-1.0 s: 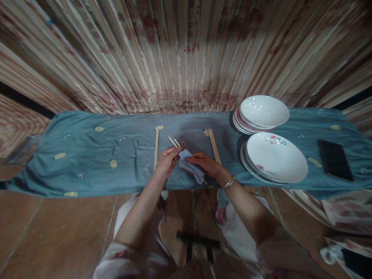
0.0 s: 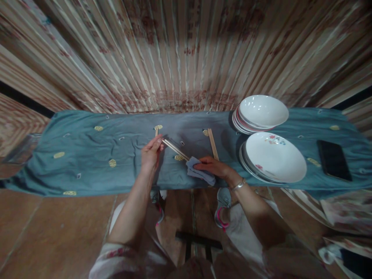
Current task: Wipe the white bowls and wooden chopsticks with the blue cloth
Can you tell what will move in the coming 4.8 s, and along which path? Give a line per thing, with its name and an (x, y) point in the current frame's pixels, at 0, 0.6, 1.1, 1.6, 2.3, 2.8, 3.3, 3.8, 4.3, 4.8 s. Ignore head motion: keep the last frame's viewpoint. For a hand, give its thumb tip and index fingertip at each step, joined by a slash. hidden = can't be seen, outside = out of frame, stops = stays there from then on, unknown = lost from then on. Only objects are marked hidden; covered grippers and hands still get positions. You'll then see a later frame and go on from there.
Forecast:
blue cloth: (200, 171) (201, 171) (205, 166) (206, 144) (196, 147) (191, 152) (203, 147) (211, 141) (199, 150) (203, 148)
pair of wooden chopsticks: (185, 157) (188, 156) (187, 156) (171, 129) (190, 135) (194, 140) (204, 148) (205, 151) (201, 144) (202, 146)
left hand: (164, 139)/(161, 136) (168, 146)/(170, 139) (172, 150)/(175, 148) (172, 147)/(172, 147) (190, 156)/(191, 155) (193, 159)/(192, 162) (200, 166)/(202, 169) (201, 168)/(202, 169) (199, 163)/(197, 165) (196, 161)/(195, 164)
right hand: (193, 168)/(195, 173) (194, 165)/(193, 171) (198, 163)/(197, 166) (213, 136)/(203, 139) (199, 143)/(190, 144) (191, 152)/(190, 155) (204, 141)/(201, 140) (212, 134)/(209, 134) (199, 144)/(196, 147) (202, 143)/(199, 144)

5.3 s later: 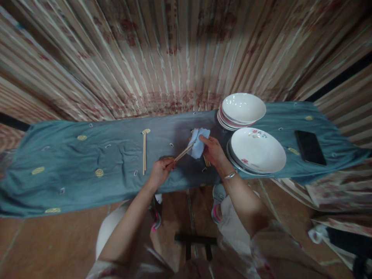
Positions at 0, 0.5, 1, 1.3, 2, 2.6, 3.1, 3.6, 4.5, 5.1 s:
blue cloth: (199, 143) (206, 140) (199, 149) (191, 161) (198, 150) (200, 145) (204, 144) (189, 149) (183, 150) (179, 151)
pair of wooden chopsticks: (183, 153) (182, 157) (184, 159) (184, 157) (196, 147) (198, 146) (200, 147) hidden hidden hidden
left hand: (178, 163)/(178, 167) (166, 162)/(168, 161) (168, 160)/(171, 159) (173, 156)/(176, 153) (192, 153)/(198, 144) (194, 152)/(201, 147) (196, 151)/(202, 143) (163, 149)/(167, 142) (146, 171)/(143, 165) (145, 163)/(144, 164)
right hand: (198, 136)/(197, 136) (203, 134)/(202, 134) (194, 154)/(194, 151) (193, 162)/(194, 162) (198, 153)/(200, 151) (199, 145)/(201, 146) (203, 145)/(205, 144) (193, 141)/(191, 152) unknown

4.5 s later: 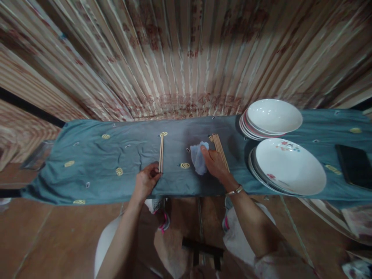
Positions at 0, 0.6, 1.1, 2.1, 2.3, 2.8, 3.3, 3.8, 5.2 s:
blue cloth: (201, 157) (197, 157) hidden (199, 156) (195, 156) (193, 156) (204, 148) (192, 157) (218, 141)
pair of wooden chopsticks: (161, 153) (162, 151) (164, 143) (200, 149) (195, 148) (195, 147) (202, 152) (195, 149) (205, 157)
left hand: (162, 173)/(160, 167) (161, 165)/(160, 166) (165, 164)/(163, 165) (197, 166)/(194, 167) (195, 163)/(192, 164) (195, 161)/(192, 164) (199, 164)/(194, 167) (192, 160)/(189, 163) (199, 166)/(196, 172)

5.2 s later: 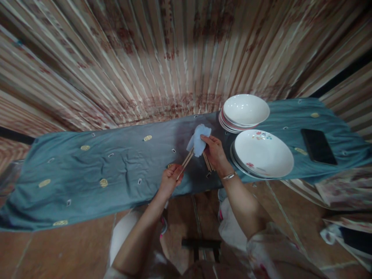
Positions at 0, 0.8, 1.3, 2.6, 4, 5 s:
blue cloth: (199, 139) (197, 140) (185, 150) (191, 145) (182, 157) (189, 150)
pair of wooden chopsticks: (189, 157) (187, 157) (183, 154) (186, 155) (183, 150) (187, 151)
right hand: (201, 136)/(201, 135) (200, 135)/(200, 137) (186, 146)/(185, 147) (193, 142)/(192, 143) (182, 153)/(180, 152) (189, 147)/(187, 145)

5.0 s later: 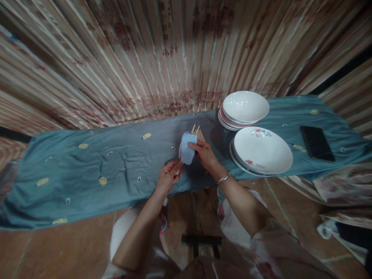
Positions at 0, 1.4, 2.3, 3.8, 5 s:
blue cloth: (188, 147) (183, 154) (186, 172) (192, 147) (194, 145)
pair of wooden chopsticks: (187, 149) (184, 147) (185, 166) (165, 142) (191, 159)
left hand: (183, 163)/(182, 168) (181, 162)/(181, 168) (168, 162)/(174, 152) (168, 161)/(169, 158) (190, 171)/(193, 175)
right hand: (188, 144)/(186, 143) (183, 151)/(181, 150) (181, 170)/(181, 170) (196, 142)/(192, 149) (196, 141)/(196, 142)

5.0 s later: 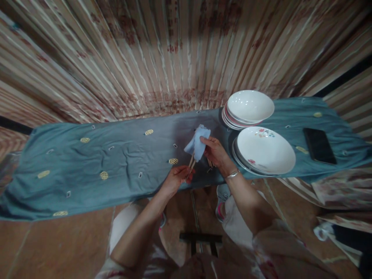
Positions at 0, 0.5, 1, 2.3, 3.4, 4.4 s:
blue cloth: (198, 142) (200, 140) (189, 150) (205, 132) (195, 168) (205, 155)
pair of wooden chopsticks: (194, 156) (194, 158) (189, 152) (188, 159) (186, 166) (200, 150)
left hand: (193, 168)/(195, 173) (193, 170)/(194, 172) (190, 167)/(190, 169) (178, 171)/(180, 174) (173, 163)/(175, 161) (197, 156)/(204, 148)
right hand: (200, 138)/(199, 140) (202, 136)/(199, 136) (190, 147)/(189, 147) (208, 129)/(208, 129) (196, 172)/(196, 171) (203, 158)/(206, 158)

